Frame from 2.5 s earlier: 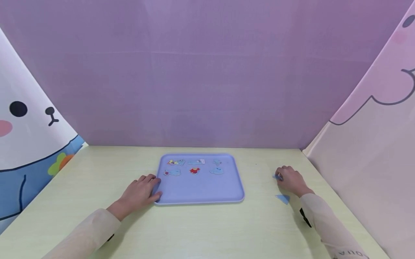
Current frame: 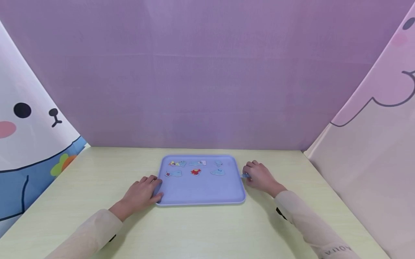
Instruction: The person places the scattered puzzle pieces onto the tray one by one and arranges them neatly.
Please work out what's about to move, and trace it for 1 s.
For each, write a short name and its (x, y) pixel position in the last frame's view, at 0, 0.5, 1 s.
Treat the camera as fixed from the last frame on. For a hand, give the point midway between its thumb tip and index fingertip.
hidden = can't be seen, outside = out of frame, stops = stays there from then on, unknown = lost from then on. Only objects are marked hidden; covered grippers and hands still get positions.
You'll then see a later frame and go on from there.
elongated light blue puzzle piece: (246, 176) (232, 176) (219, 177)
right hand: (246, 178) (232, 176) (219, 178)

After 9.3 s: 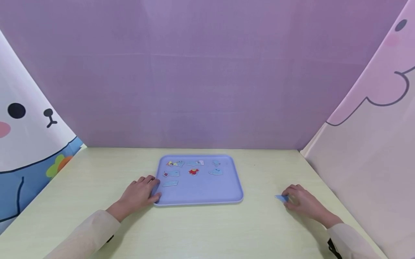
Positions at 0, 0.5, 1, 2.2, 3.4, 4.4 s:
triangular blue puzzle piece: (283, 198) (283, 198) (283, 197) (263, 187) (229, 185) (203, 183)
right hand: (283, 202) (283, 201) (283, 201) (263, 189) (229, 187) (202, 185)

